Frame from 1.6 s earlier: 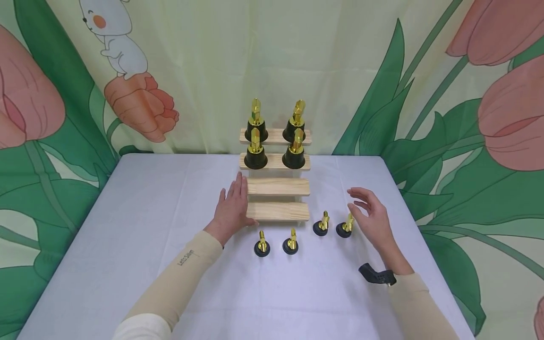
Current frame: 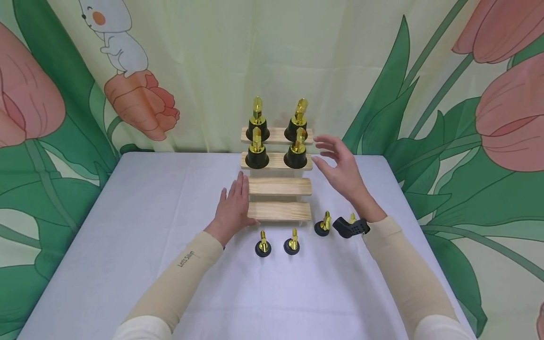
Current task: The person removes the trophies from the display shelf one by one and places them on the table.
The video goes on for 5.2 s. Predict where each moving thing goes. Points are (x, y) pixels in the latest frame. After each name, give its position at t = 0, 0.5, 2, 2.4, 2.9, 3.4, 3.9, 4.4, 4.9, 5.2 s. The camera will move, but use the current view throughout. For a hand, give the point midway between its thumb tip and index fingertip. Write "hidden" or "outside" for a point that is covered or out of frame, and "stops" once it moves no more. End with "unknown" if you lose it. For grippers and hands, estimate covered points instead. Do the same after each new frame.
large gold trophy with black base: (297, 151) (297, 151) (296, 150) (296, 151) (297, 151) (300, 153) (311, 158) (323, 161) (331, 166) (335, 170)
right hand: (318, 147) (313, 139) (301, 134) (302, 134) (304, 134) (306, 136) (318, 139) (332, 143) (341, 148) (344, 153)

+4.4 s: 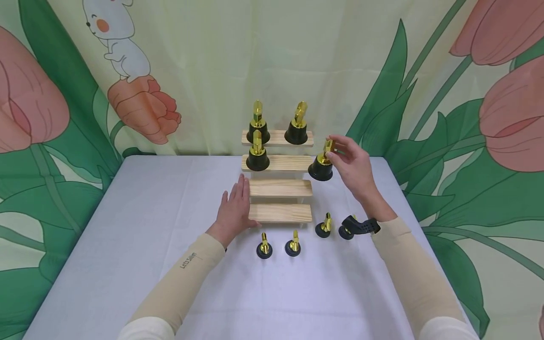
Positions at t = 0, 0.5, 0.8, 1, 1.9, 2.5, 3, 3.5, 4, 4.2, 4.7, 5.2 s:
large gold trophy with black base: (323, 162) (331, 167) (334, 171) (335, 173) (336, 188) (330, 194) (327, 199) (325, 202) stops
right hand: (331, 144) (341, 150) (343, 154) (344, 157) (345, 172) (338, 180) (333, 186) (330, 191) (330, 192) (330, 193) (333, 184) (330, 176)

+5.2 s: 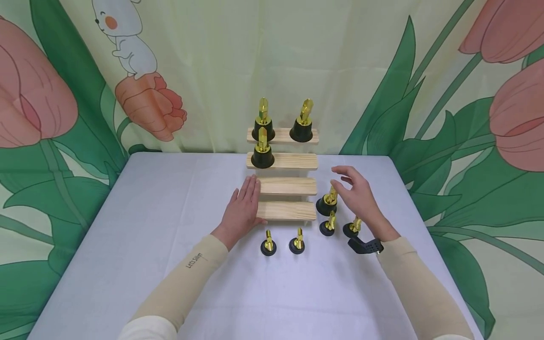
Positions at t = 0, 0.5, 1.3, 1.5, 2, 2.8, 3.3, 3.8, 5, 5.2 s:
large gold trophy with black base: (263, 151) (263, 151) (263, 151) (263, 151) (263, 151) (263, 151) (262, 151) (262, 151) (278, 155) (282, 156)
right hand: (335, 174) (325, 164) (304, 155) (301, 152) (290, 148) (274, 139) (265, 133) (263, 133) (281, 135) (286, 136)

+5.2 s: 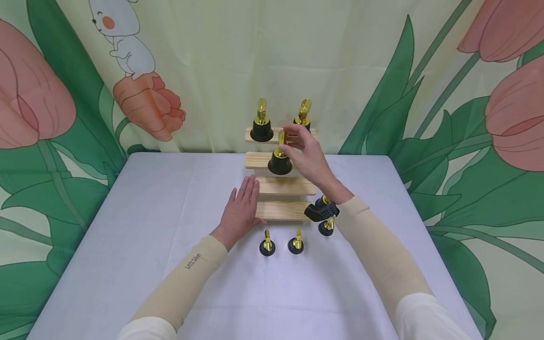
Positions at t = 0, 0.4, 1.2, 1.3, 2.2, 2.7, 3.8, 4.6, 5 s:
large gold trophy with black base: (280, 156) (288, 158) (304, 161) (305, 162) (324, 163) (335, 165) (354, 172) (352, 188) (352, 193)
right hand: (284, 137) (292, 139) (310, 142) (313, 142) (332, 143) (345, 144) (367, 154) (363, 171) (362, 178)

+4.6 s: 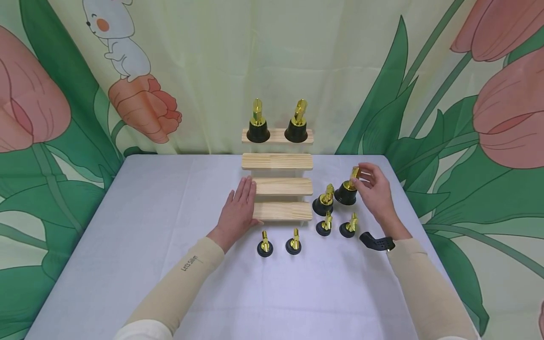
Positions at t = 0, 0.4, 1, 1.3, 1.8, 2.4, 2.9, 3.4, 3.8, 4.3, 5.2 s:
large gold trophy with black base: (348, 188) (348, 193) (349, 198) stops
right hand: (359, 170) (359, 177) (358, 184) (359, 181) (358, 170) (346, 145) (333, 124) (320, 113) (310, 106) (301, 102) (304, 104)

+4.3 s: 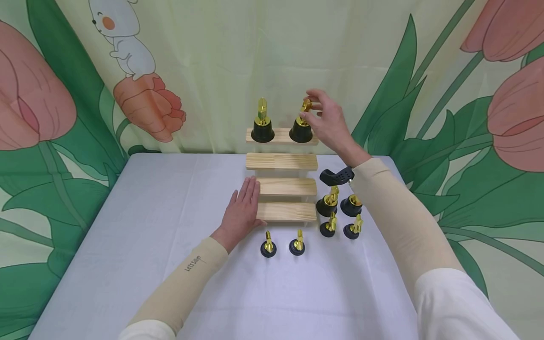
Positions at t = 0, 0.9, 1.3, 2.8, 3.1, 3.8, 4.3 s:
large gold trophy with black base: (303, 123) (305, 124) (308, 125) (340, 130) (341, 134) (346, 149) (341, 159)
right hand: (306, 101) (310, 104) (314, 103) (348, 108) (350, 113) (355, 129) (348, 141)

